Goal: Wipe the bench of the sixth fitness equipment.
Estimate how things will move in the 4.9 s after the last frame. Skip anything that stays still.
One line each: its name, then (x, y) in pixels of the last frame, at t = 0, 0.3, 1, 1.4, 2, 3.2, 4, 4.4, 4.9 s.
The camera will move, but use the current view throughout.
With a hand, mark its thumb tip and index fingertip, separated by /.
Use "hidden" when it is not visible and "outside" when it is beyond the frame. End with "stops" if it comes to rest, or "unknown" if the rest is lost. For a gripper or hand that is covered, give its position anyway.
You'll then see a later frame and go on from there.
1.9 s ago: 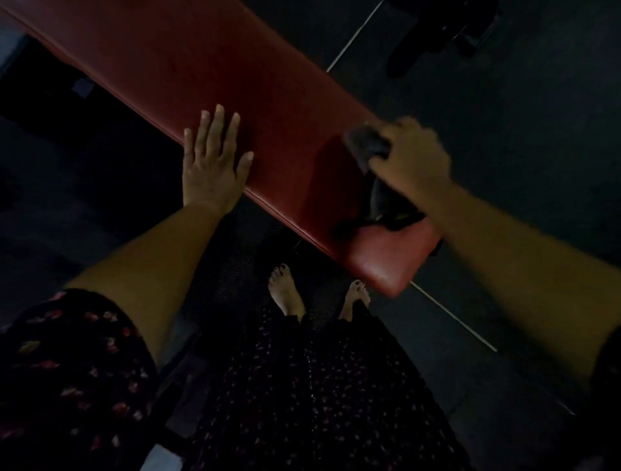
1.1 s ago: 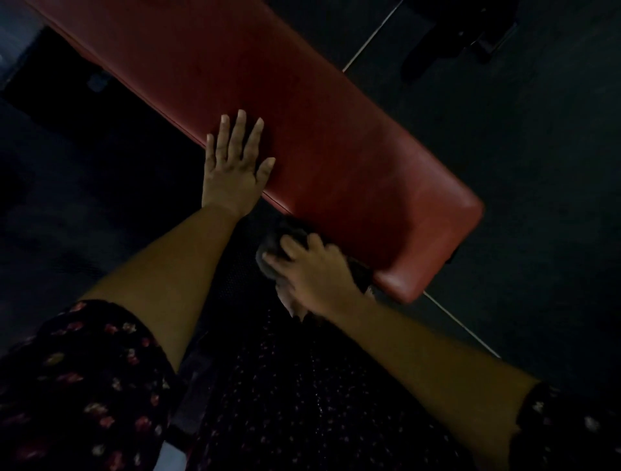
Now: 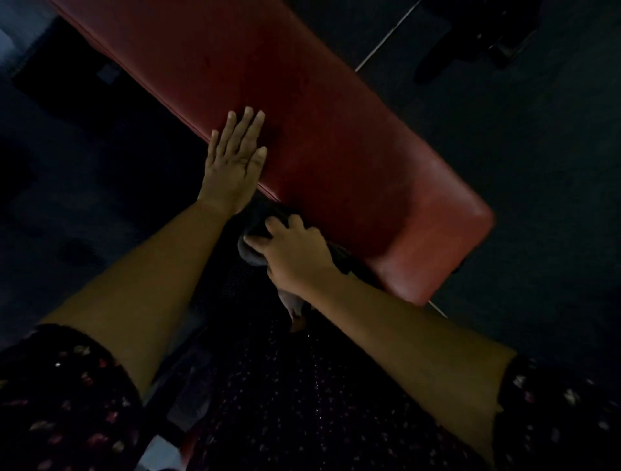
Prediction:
dark grey cleaning cloth: (272, 241) (371, 138) (308, 164) (300, 160) (315, 102) (223, 114) (295, 39) (179, 102) (249, 18)
left hand: (261, 146)/(257, 113) (243, 105)/(214, 69) (262, 103)/(232, 69) (250, 101)/(223, 66) (187, 107)/(186, 64) (140, 74)/(123, 38) (147, 52)/(124, 6) (122, 34)/(123, 6) (114, 21)/(123, 2)
right hand: (268, 250)/(248, 218) (372, 133)/(365, 90) (293, 211)/(268, 166) (301, 182)/(269, 154) (287, 125)/(301, 59) (208, 158)/(188, 125) (284, 22)/outside (160, 153)/(127, 101) (240, 6)/outside

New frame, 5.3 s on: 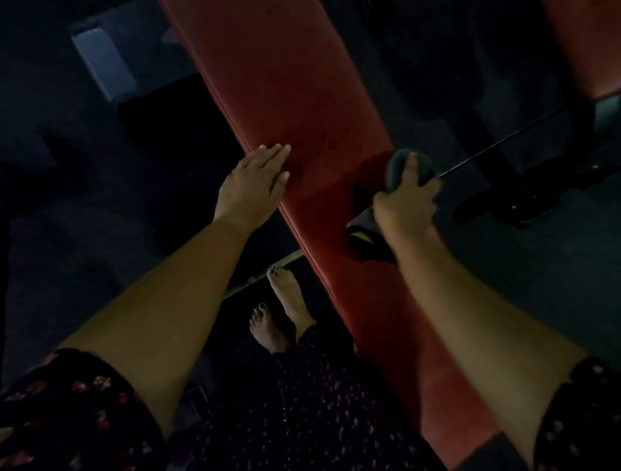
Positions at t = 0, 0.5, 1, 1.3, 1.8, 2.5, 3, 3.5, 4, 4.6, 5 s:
dark grey cleaning cloth: (393, 194) (288, 215) (394, 169) (295, 187) (389, 134) (262, 153) (392, 84) (255, 90) (245, 113) (355, 47) (252, 57)
left hand: (282, 171)/(286, 144) (275, 123)/(275, 87) (271, 142)/(269, 111) (264, 129)/(268, 107) (264, 132)/(266, 106) (345, 232)/(353, 204) (339, 187)/(343, 154) (338, 191)/(344, 167) (339, 191)/(346, 163) (341, 136)/(334, 112) (328, 129)/(328, 106)
right hand: (382, 195)/(414, 154) (283, 231)/(251, 200) (393, 160)/(410, 120) (275, 217)/(256, 181) (390, 152)/(372, 114) (282, 162)/(257, 178) (392, 97)/(365, 85) (263, 99)/(230, 98) (265, 125)/(235, 133) (363, 66)/(338, 43) (270, 75)/(231, 85)

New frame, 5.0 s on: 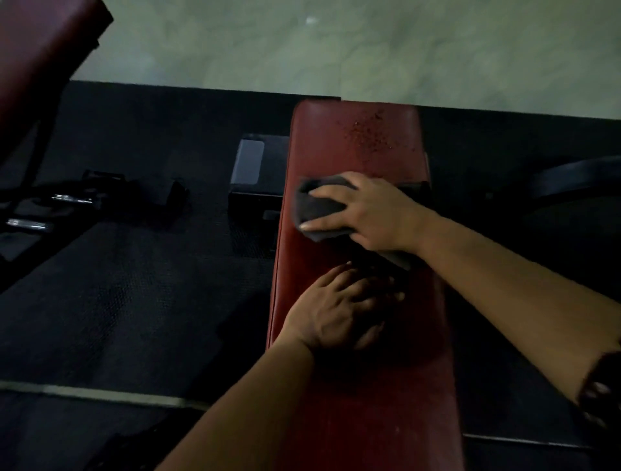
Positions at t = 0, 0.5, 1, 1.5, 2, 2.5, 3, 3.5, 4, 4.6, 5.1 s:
dark grey cleaning cloth: (335, 206) (382, 198) (389, 160) (321, 158) (409, 138) (311, 119) (422, 126) (330, 87) (408, 87) (426, 137) (435, 193)
left hand: (378, 313)/(392, 287) (373, 314)/(387, 277) (359, 238)/(356, 211) (355, 240)/(357, 212) (359, 237)/(360, 210) (364, 242)/(359, 208) (371, 230)/(346, 186) (370, 238)/(356, 190) (360, 247)/(347, 213) (371, 237)/(355, 188) (377, 246)/(367, 195)
right hand: (345, 227)/(300, 218) (393, 223)/(371, 200) (389, 168)/(365, 152) (332, 170)/(297, 162) (404, 144)/(391, 112) (313, 132)/(295, 101) (425, 151)/(426, 112) (316, 108)/(308, 81) (401, 102)/(404, 68) (425, 126)/(440, 106) (433, 183)/(447, 159)

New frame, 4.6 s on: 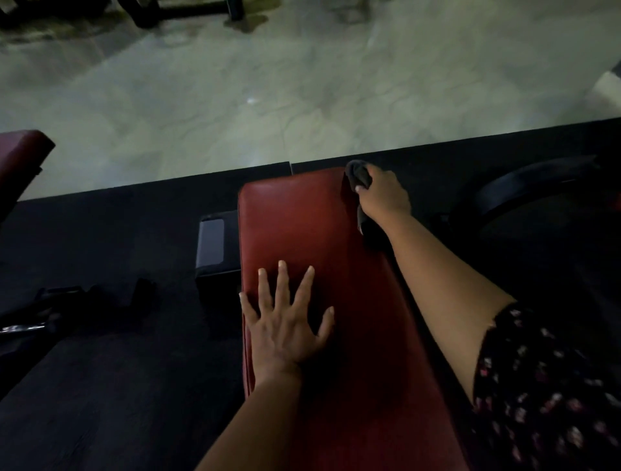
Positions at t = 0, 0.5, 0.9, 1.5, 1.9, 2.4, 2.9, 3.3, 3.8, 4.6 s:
dark grey cleaning cloth: (363, 192) (384, 243) (440, 374) (430, 341) (428, 339) (466, 431) outside outside outside hidden
left hand: (330, 308)/(306, 260) (341, 315)/(319, 264) (336, 319)/(323, 274) (332, 319)/(319, 279) (330, 318)/(320, 282) (332, 317)/(321, 272) (331, 316)/(327, 274) (346, 338)/(344, 301) outside unknown
right hand: (359, 185)/(367, 164) (379, 235)/(385, 210) (442, 358)/(440, 321) (425, 346)/(438, 319) (422, 353)/(437, 314) (451, 431)/(467, 387) outside outside outside unknown

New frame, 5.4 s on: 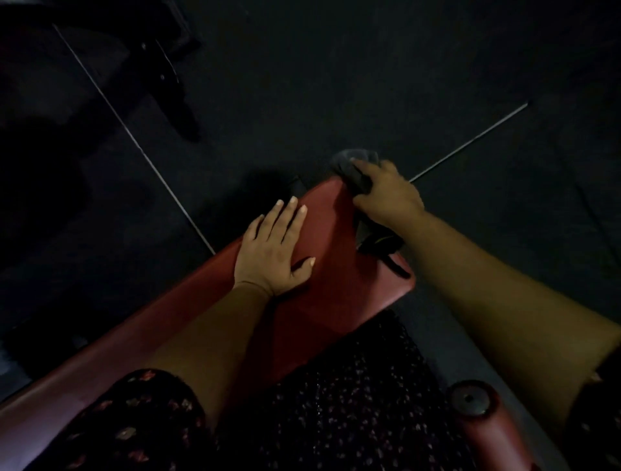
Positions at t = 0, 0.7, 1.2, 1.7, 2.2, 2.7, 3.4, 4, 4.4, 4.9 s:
dark grey cleaning cloth: (364, 189) (416, 284) (321, 366) (334, 360) (310, 372) (268, 397) (243, 422) (167, 470) outside outside
left hand: (309, 256)/(297, 207) (295, 319)/(318, 286) (255, 363)/(276, 332) (255, 354)/(276, 332) (204, 395)/(207, 362) (197, 402)/(199, 364) (175, 424)/(189, 396) outside/(120, 443) outside/(62, 470) outside
right hand: (357, 196)/(356, 155) (418, 285)/(442, 272) (322, 367)/(349, 346) (315, 373)/(358, 340) (300, 387)/(340, 354) (261, 402)/(303, 369) (234, 426)/(268, 390) outside/(197, 441) outside outside

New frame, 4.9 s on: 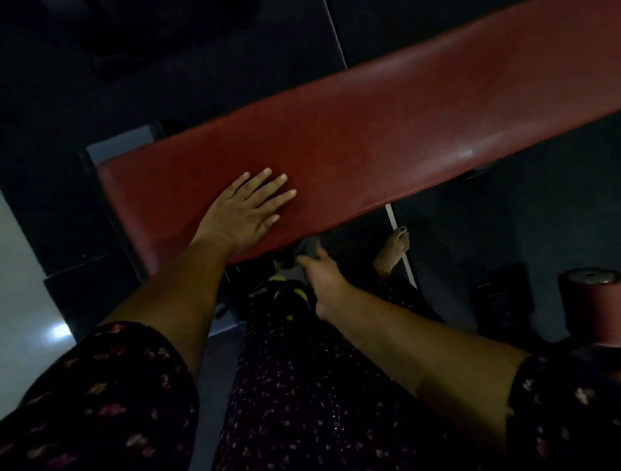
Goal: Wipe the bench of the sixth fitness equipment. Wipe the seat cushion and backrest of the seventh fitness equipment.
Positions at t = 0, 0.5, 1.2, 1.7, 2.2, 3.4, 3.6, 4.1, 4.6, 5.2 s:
dark grey cleaning cloth: (296, 267) (361, 219) (312, 239) (279, 253) (245, 271) (84, 198) (84, 198) (133, 135) outside hidden
left hand: (273, 212)/(287, 185) (204, 233)/(191, 200) (197, 237)/(180, 201) (190, 236)/(174, 208) (188, 237)/(162, 209) (175, 244)/(138, 239) (172, 241)/(133, 236) (179, 256)/(131, 235) outside unknown
right hand: (292, 262)/(295, 240) (367, 252)/(349, 243) (314, 252)/(286, 251) (309, 256)/(289, 272) (248, 254)/(239, 288) (109, 192)/(89, 212) (118, 193)/(86, 211) (154, 139)/(120, 145) outside unknown

